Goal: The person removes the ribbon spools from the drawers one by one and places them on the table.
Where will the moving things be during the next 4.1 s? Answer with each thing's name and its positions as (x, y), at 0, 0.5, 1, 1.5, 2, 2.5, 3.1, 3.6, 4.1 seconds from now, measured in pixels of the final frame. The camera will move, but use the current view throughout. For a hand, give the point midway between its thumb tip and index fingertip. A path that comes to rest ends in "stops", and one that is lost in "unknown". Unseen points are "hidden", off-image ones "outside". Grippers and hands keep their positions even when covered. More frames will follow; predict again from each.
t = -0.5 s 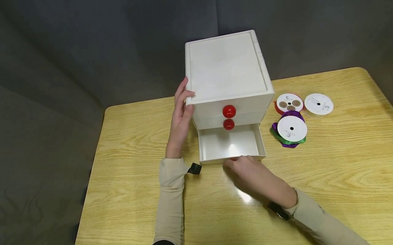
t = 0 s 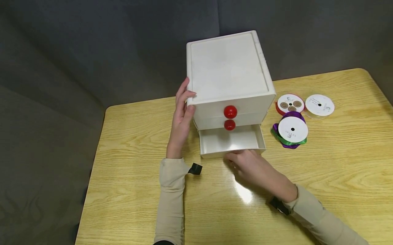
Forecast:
white plastic drawer with red knob: (232, 142) (231, 139) (231, 137) (231, 136) stops
right hand: (230, 162) (225, 152) (225, 148) (225, 145) (225, 143) stops

